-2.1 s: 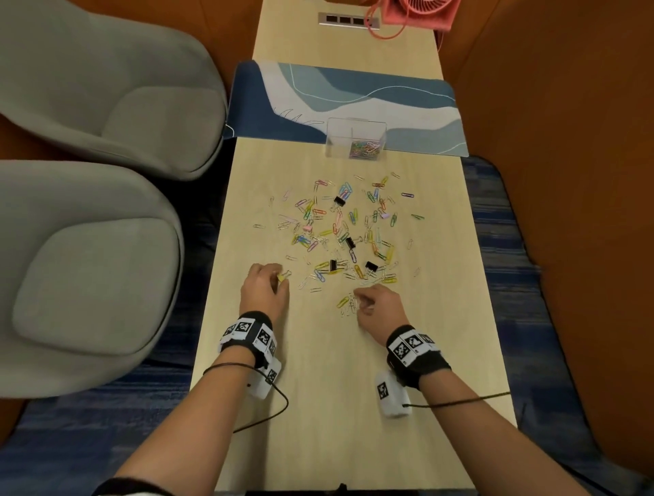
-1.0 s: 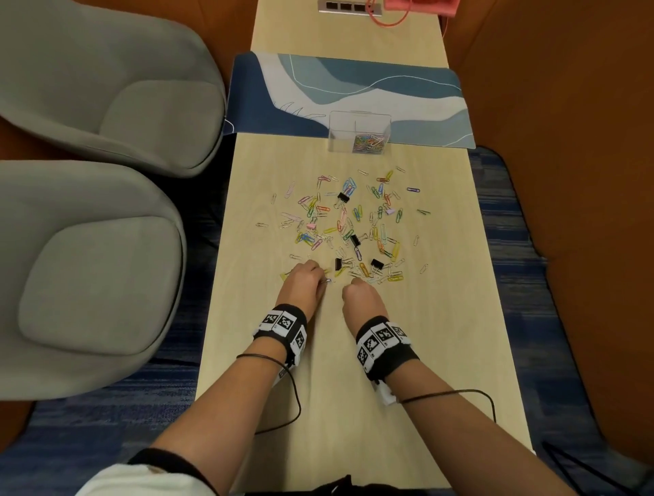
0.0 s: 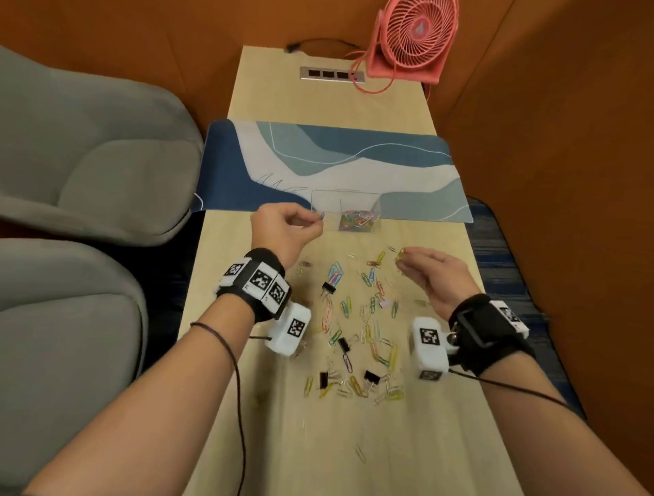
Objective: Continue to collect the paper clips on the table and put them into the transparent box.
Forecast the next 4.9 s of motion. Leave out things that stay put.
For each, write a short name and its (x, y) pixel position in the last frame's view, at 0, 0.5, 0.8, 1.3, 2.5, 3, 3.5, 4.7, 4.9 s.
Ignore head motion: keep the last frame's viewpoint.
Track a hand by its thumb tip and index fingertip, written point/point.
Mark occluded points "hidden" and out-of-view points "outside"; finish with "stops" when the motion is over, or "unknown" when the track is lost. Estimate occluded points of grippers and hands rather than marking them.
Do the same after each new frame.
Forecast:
black binder clip: (324, 379) (324, 379) (324, 379) (324, 379) (322, 377) (235, 363) (240, 384) stops
black binder clip: (372, 377) (372, 377) (372, 377) (372, 377) (368, 379) (364, 375) (287, 415) (269, 424) (269, 424)
black binder clip: (343, 345) (343, 345) (343, 345) (343, 345) (343, 345) (343, 345) (343, 345) (296, 387) (263, 452)
pink binder clip: (290, 327) (290, 327) (290, 327) (290, 327) (290, 327) (290, 327) (290, 327) (260, 338) (254, 346)
small bunch of paper clips: (321, 216) (366, 205) hidden hidden hidden hidden hidden hidden hidden
bunch of yellow paper clips: (400, 255) (398, 206) (397, 201) (365, 194) hidden hidden hidden hidden hidden
left hand: (320, 229)/(319, 226) (355, 204)/(361, 206) (358, 200)/(371, 198) (314, 219)/(324, 208) (329, 383)/(332, 375) (242, 367)/(242, 365) (232, 375)/(240, 369) (262, 349)/(270, 336) (223, 385)/(229, 370)
right hand: (404, 263)/(404, 256) (398, 209)/(401, 205) (397, 206)/(399, 201) (371, 199)/(365, 191) (377, 389)/(374, 383) (371, 386)/(358, 376) (286, 428)/(285, 418) (294, 404)/(295, 397) (261, 471)/(262, 462)

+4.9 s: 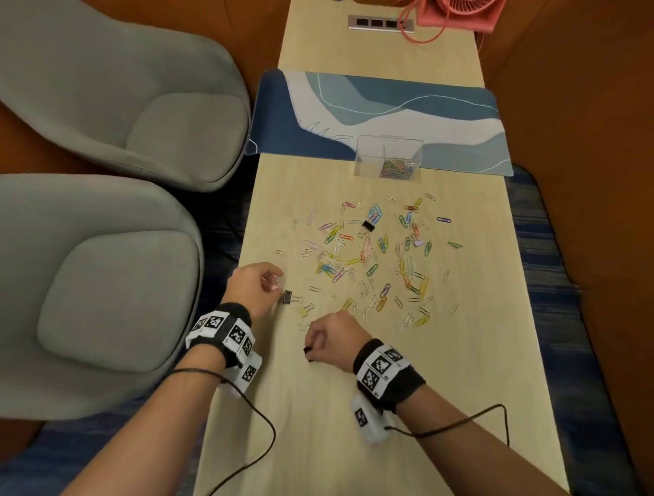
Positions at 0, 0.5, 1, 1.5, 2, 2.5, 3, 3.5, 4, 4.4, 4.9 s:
black binder clip: (308, 351) (298, 325) stops
pink binder clip: (304, 266) (292, 279) (280, 293) stops
small bunch of paper clips: hidden hidden hidden hidden hidden hidden (357, 244) (397, 134) (408, 153) hidden hidden
bunch of yellow and orange paper clips: hidden hidden hidden hidden hidden hidden (396, 281) (447, 148) (439, 144) (419, 135) (403, 154)
left hand: (278, 294)/(283, 282) (299, 288)/(305, 277) (349, 340)/(350, 303) (362, 324)/(367, 291) (367, 310)/(370, 306) (360, 299)/(365, 298) (357, 255)/(359, 246) (394, 140)/(397, 134) (406, 152)/(408, 147) (387, 139)/(391, 133) (339, 196)/(345, 192)
right hand: (309, 357)/(310, 351) (384, 357)/(387, 356) (405, 336)/(407, 322) (387, 335)/(400, 310) (397, 322)/(385, 295) (386, 298)/(375, 297) (398, 286)/(401, 283) (447, 152)/(454, 148) (438, 147)/(444, 144) (421, 143)/(424, 139) (411, 158)/(402, 152)

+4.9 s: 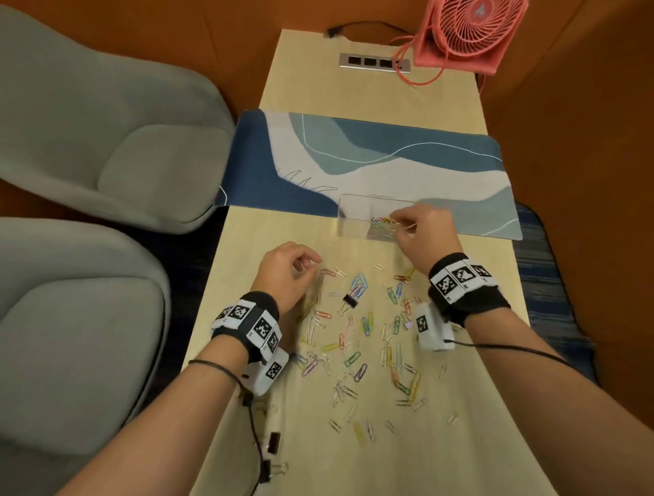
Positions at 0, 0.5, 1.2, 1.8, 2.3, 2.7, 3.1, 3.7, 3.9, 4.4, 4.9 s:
bunch of pale paper clips: hidden hidden hidden hidden (323, 375) (340, 274) (391, 195) (404, 219) hidden hidden hidden
bunch of silver paper clips: hidden hidden hidden hidden (365, 395) (414, 318) (450, 213) (440, 215) (427, 206) (389, 213) hidden
left hand: (314, 269)/(320, 266) (300, 369)/(308, 352) (336, 419)/(335, 391) (318, 394)/(322, 391) (319, 381)/(322, 372) (334, 270)/(341, 264) (387, 194)/(393, 191) (405, 215)/(403, 214) (396, 206)/(398, 205) (329, 233)/(334, 224) (289, 278)/(297, 273)
right hand: (401, 228)/(391, 219) (343, 414)/(331, 402) (365, 457)/(372, 414) (377, 415)/(361, 409) (371, 402)/(370, 398) (415, 326)/(410, 324) (447, 220)/(440, 218) (438, 222)/(433, 221) (425, 212)/(427, 209) (401, 212)/(392, 214) (399, 216)/(387, 208)

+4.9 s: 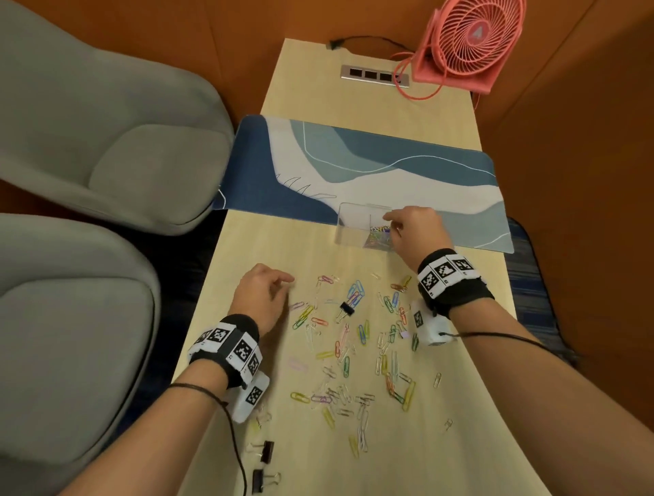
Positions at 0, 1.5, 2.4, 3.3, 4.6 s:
small bunch of paper clips: hidden hidden (304, 375) (398, 212) hidden
small bunch of yellow paper clips: hidden hidden hidden (435, 232) (388, 224)
left hand: (286, 285)/(294, 280) (323, 412)/(323, 408) (302, 381)/(302, 378) (394, 213)/(395, 211) (323, 234)/(319, 235)
right hand: (397, 226)/(385, 218) (354, 451)/(364, 412) (368, 399)/(355, 397) (447, 232)/(447, 222) (393, 224)/(386, 222)

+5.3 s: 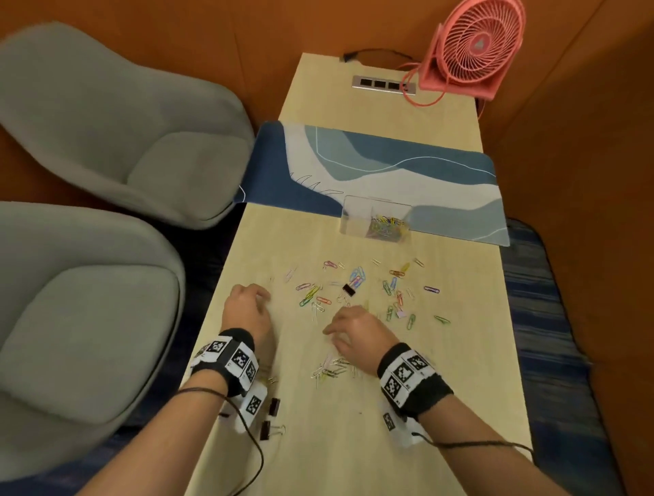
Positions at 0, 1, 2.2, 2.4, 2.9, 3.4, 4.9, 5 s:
small bunch of paper clips: hidden hidden hidden hidden hidden (326, 309) (393, 216) hidden
bunch of yellow and green paper clips: hidden hidden hidden hidden (366, 358) (376, 354) (415, 214) (413, 207)
left hand: (257, 308)/(268, 298) (322, 399)/(323, 372) (355, 412)/(356, 360) (352, 396)/(358, 375) (333, 370)/(340, 365) (323, 316)/(328, 309) (386, 211)/(398, 208) (371, 204)/(385, 199)
right hand: (338, 334)/(326, 332) (426, 389)/(414, 369) (395, 393)/(381, 373) (384, 407)/(383, 373) (374, 383)/(367, 367) (379, 354)/(378, 353) (423, 210)/(424, 207) (416, 207)/(419, 201)

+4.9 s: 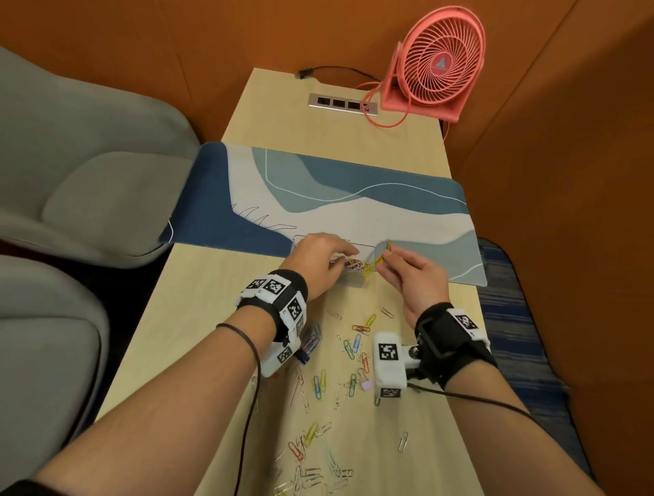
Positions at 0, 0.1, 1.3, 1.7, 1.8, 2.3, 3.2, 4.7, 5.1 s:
bunch of mostly yellow paper clips: hidden hidden hidden hidden hidden (277, 474) (259, 451) (361, 264) (362, 267)
bunch of mixed paper clips: hidden hidden hidden hidden hidden hidden (307, 439) (394, 258) (391, 254)
left hand: (343, 256)/(358, 252) (324, 248)/(342, 242) (244, 403)/(264, 374) (256, 464)/(267, 437) (273, 484)/(266, 427) (269, 484)/(275, 468) (259, 458)/(260, 449) (357, 258)/(355, 254) (355, 263)/(359, 257)
right hand: (387, 255)/(389, 250) (379, 251)/(382, 243) (309, 426)/(289, 423) (368, 470)/(350, 454) (362, 486)/(346, 458) outside/(320, 471) (321, 446)/(311, 440) (399, 266)/(395, 261) (392, 261)/(391, 256)

